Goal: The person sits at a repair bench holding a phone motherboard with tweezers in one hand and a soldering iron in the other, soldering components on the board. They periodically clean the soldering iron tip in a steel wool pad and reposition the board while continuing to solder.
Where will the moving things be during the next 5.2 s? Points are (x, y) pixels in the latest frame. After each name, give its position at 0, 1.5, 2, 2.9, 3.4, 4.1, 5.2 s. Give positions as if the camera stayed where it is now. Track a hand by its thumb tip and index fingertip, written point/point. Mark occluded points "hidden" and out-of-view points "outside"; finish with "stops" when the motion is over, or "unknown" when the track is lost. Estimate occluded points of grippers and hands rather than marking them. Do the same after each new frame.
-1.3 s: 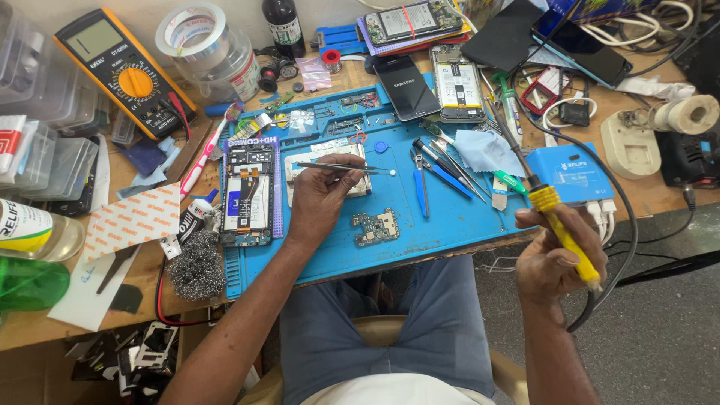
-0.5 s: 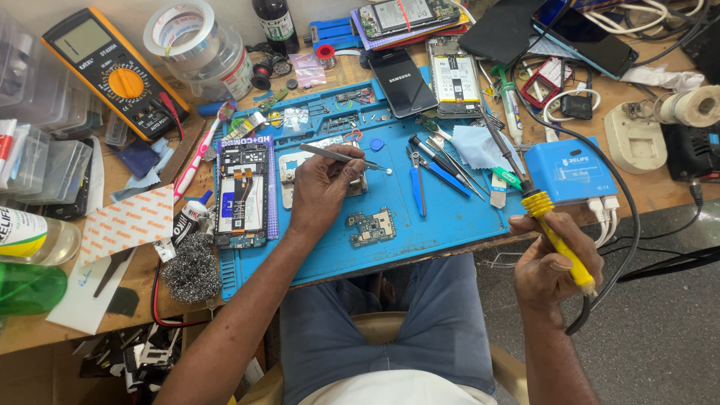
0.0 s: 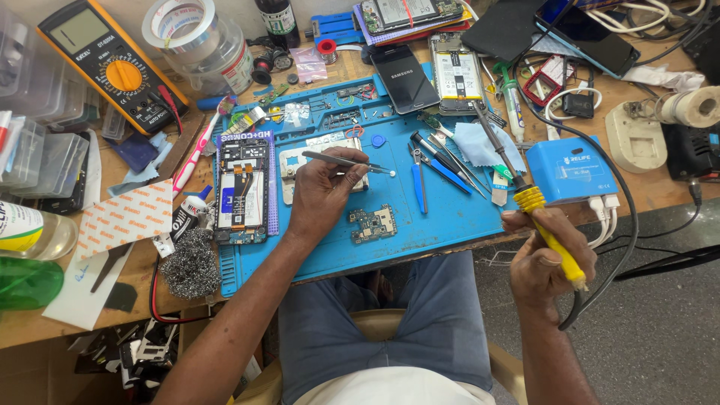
yellow-handled soldering iron: (530, 200) (457, 260) (449, 271) (450, 272) (466, 263) (455, 270) (447, 273)
steel tweezers: (343, 162) (292, 234) (304, 244) (306, 242) (308, 233) stops
tiny round white component: (393, 173) (350, 212) (360, 222) stops
left hand: (366, 169)/(367, 160) (319, 231)/(316, 219) (334, 240)/(333, 229) (336, 241)/(334, 229) (337, 233)/(337, 224) stops
right hand: (549, 262)/(542, 213) (483, 275)/(475, 254) (473, 286)/(466, 267) (476, 288)/(468, 267) (476, 279)/(483, 266) (462, 279)/(468, 268) (452, 284)/(458, 274)

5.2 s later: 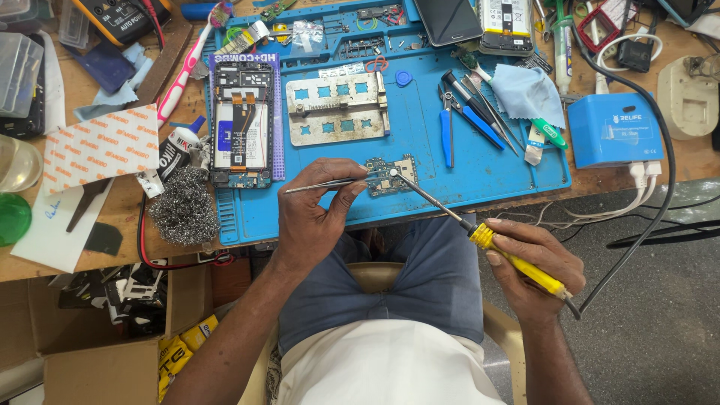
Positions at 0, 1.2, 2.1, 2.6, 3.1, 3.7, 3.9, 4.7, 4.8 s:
yellow-handled soldering iron: (483, 236) (485, 238) (481, 237) (482, 238) (485, 240) (538, 230) (550, 234) stops
steel tweezers: (331, 183) (330, 184) (331, 183) (330, 184) (331, 184) (361, 178) (381, 173) (392, 165) (392, 164)
tiny round white component: (394, 172) (393, 173) (392, 172) (391, 172) (392, 172) (435, 178) (435, 178) (444, 177) (444, 177)
left hand: (364, 185)/(364, 174) (363, 186)/(363, 175) (364, 186)/(364, 175) (363, 185)/(363, 175) (363, 185)/(363, 174) (393, 183)/(392, 171) (413, 180)/(412, 167) (422, 178)/(421, 166) (422, 177)/(420, 165)
right hand: (486, 248)/(496, 238) (487, 252)/(499, 242) (484, 251)/(496, 241) (484, 254)/(495, 244) (486, 255)/(497, 246) (541, 244)/(553, 240) (555, 248)/(568, 244) (550, 253)/(566, 246) (551, 253)/(565, 246)

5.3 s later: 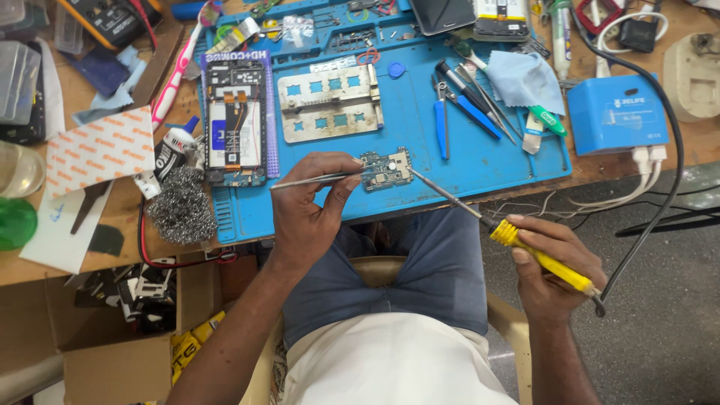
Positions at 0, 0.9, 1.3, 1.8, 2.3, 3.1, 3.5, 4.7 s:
yellow-handled soldering iron: (504, 233) (489, 220) (485, 220) (485, 220) (490, 213) (470, 230) stops
steel tweezers: (324, 179) (311, 172) (312, 173) (313, 173) (314, 176) (319, 185) (320, 183) (319, 176)
left hand: (360, 177)/(357, 165) (345, 174)/(345, 165) (347, 175)/(347, 167) (346, 175)/(346, 166) (348, 177)/(348, 166) (354, 182)/(352, 171) (354, 181)/(352, 169) (352, 176)/(352, 166)
right hand: (513, 244)/(524, 232) (505, 231)/(505, 219) (501, 234)/(502, 219) (500, 235)/(502, 220) (497, 227)/(503, 216) (473, 243)/(482, 233) stops

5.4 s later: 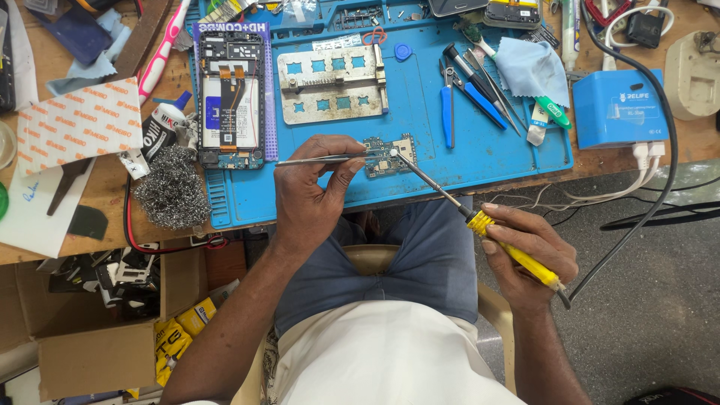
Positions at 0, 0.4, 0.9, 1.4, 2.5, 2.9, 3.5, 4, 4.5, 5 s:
yellow-handled soldering iron: (480, 223) (481, 223) (480, 222) (480, 221) (507, 213) (515, 213) (509, 206) (512, 207) (595, 202) (602, 209)
steel tweezers: (327, 160) (329, 160) (329, 159) (330, 157) (325, 157) (324, 158) (328, 164) (325, 162) (380, 89) (305, 65)
tiny round white component: (394, 152) (393, 152) (394, 153) (396, 150) (393, 150) (393, 149) (395, 150) (393, 149) (416, 110) (417, 110)
left hand: (362, 162)/(362, 151) (364, 162)/(362, 151) (364, 162)/(364, 151) (367, 159)/(367, 148) (362, 158)/(362, 146) (360, 159)/(360, 148) (365, 163)/(364, 151) (361, 161)/(360, 149) (403, 102)/(400, 88) (336, 88)/(327, 43)
right hand: (481, 239)/(492, 229) (482, 239)/(493, 229) (481, 239)/(491, 229) (481, 235)/(491, 225) (519, 227)/(521, 213) (534, 219)/(537, 213) (532, 210)/(526, 204) (536, 214)/(531, 209) (629, 212)/(619, 207) (631, 220)/(627, 221)

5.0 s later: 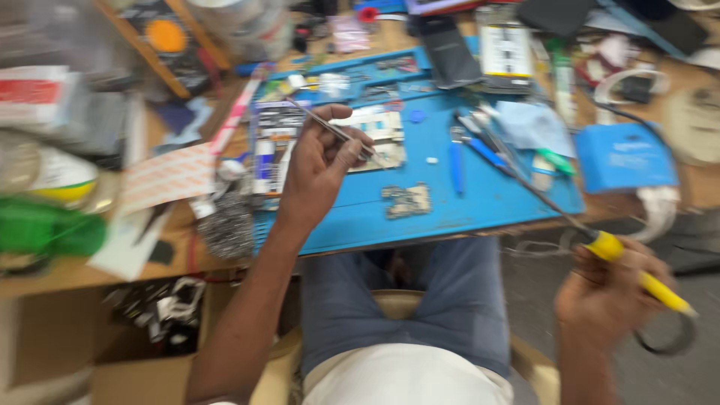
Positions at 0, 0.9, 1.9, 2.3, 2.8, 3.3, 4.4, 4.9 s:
yellow-handled soldering iron: (605, 246) (448, 254) (382, 258) (369, 253) (398, 238) (409, 254) (409, 281) (375, 260)
steel tweezers: (334, 130) (327, 213) stops
steel wool pad: (225, 228) (214, 242) (291, 245) (290, 248) (296, 248) (291, 248) (297, 238) (291, 239)
left hand: (356, 146)/(350, 115) (198, 255)/(197, 228) (285, 262)/(272, 233) (284, 264)/(272, 237) (286, 263)/(272, 235) (281, 266)/(269, 237) (286, 251)/(273, 222) (282, 254)/(266, 228)
right hand: (633, 256)/(631, 258) (457, 264)/(468, 255) (395, 258)/(395, 252) (397, 252)/(398, 249) (396, 226)/(398, 230) (408, 258)/(410, 249) (410, 300)/(399, 292) (393, 261)/(390, 250)

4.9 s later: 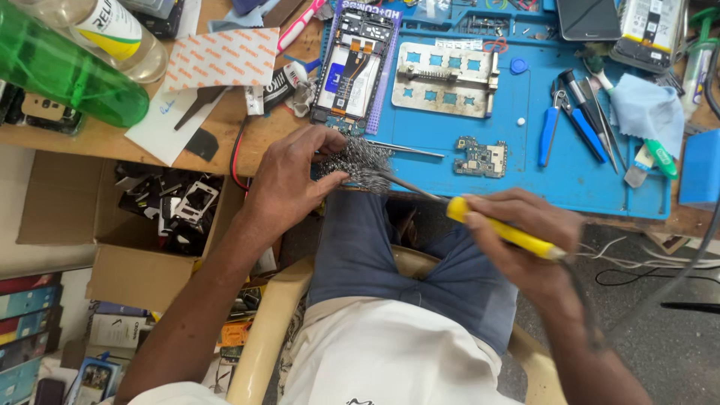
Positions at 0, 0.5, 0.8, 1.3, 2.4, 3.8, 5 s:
yellow-handled soldering iron: (459, 209) (478, 197) (517, 205) (527, 184) (466, 235) (453, 206) (568, 192)
right hand: (479, 215)/(482, 201) (479, 195)/(483, 184) (524, 196)/(525, 196) (563, 175)/(541, 174) (464, 237)/(467, 223) (473, 205)/(472, 191) (605, 170)/(581, 165)

